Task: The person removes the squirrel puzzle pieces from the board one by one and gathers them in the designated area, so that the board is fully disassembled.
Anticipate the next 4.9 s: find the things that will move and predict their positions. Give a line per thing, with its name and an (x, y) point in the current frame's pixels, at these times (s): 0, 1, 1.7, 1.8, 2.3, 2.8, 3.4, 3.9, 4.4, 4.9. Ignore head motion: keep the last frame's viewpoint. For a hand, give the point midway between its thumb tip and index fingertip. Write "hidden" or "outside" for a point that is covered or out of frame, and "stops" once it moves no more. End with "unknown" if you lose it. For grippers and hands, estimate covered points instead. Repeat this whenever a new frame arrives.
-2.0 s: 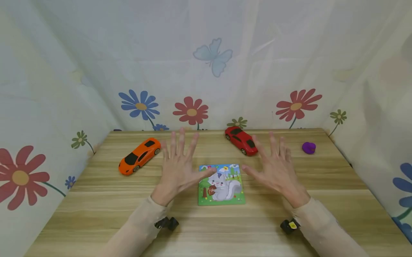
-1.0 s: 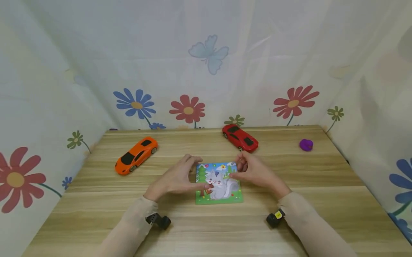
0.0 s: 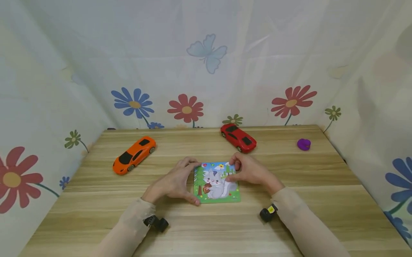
puzzle piece with sky, sun and trees: (228, 169) (228, 169) (228, 169) (228, 169) (228, 169) (228, 167) (227, 167) (227, 167) (226, 163) (240, 156)
right hand: (224, 171) (224, 169) (223, 169) (223, 169) (223, 168) (223, 168) (221, 167) (223, 167) (223, 163) (236, 156)

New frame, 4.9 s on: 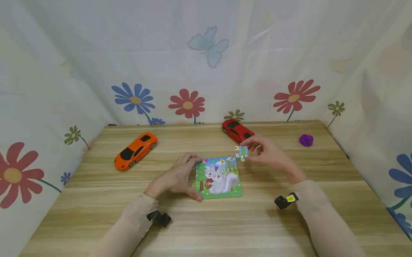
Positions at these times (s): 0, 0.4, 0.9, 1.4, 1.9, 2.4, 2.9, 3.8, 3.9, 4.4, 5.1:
puzzle piece with sky, sun and trees: (242, 152) (269, 150) (289, 154) (294, 160) (294, 162) stops
right hand: (238, 153) (263, 149) (283, 153) (288, 159) (288, 161) (288, 160) (290, 151) (265, 132) (256, 136) (231, 154) (225, 171)

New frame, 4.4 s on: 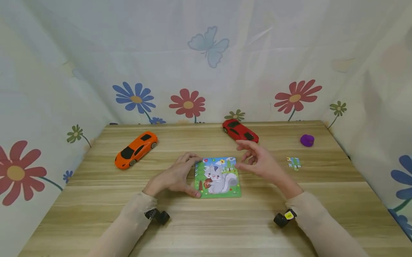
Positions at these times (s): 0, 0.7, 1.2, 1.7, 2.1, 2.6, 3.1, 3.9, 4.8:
puzzle piece with upper squirrel tail: (230, 176) (230, 176) (230, 176) (230, 176) (229, 176) (230, 175) (229, 175) (237, 164) (292, 158)
right hand: (231, 154) (225, 171) (222, 175) (221, 175) (221, 175) (221, 175) (221, 174) (230, 163) (283, 155)

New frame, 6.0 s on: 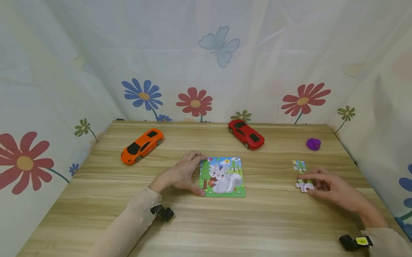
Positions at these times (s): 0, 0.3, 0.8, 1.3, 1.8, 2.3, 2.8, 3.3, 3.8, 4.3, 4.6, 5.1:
right hand: (297, 182) (297, 183) (297, 183) (297, 184) (297, 180) (297, 158) (276, 145) (251, 153) (236, 170) (230, 179) (229, 182) (229, 183)

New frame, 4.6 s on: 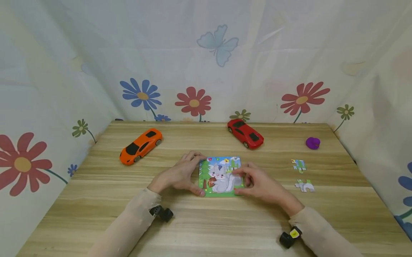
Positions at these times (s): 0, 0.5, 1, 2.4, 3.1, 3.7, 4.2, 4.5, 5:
puzzle piece with grass and lower squirrel tail: (235, 183) (235, 183) (234, 183) (234, 181) (247, 166) (282, 153) (311, 163) (318, 176) (315, 198)
right hand: (229, 182) (229, 183) (229, 182) (228, 180) (241, 166) (274, 153) (304, 161) (311, 174) (307, 195)

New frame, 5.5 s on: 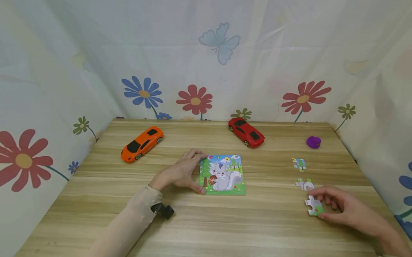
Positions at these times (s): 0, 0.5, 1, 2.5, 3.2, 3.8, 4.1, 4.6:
right hand: (306, 201) (306, 202) (306, 202) (288, 155) (249, 140) (234, 146) (228, 153) (221, 161)

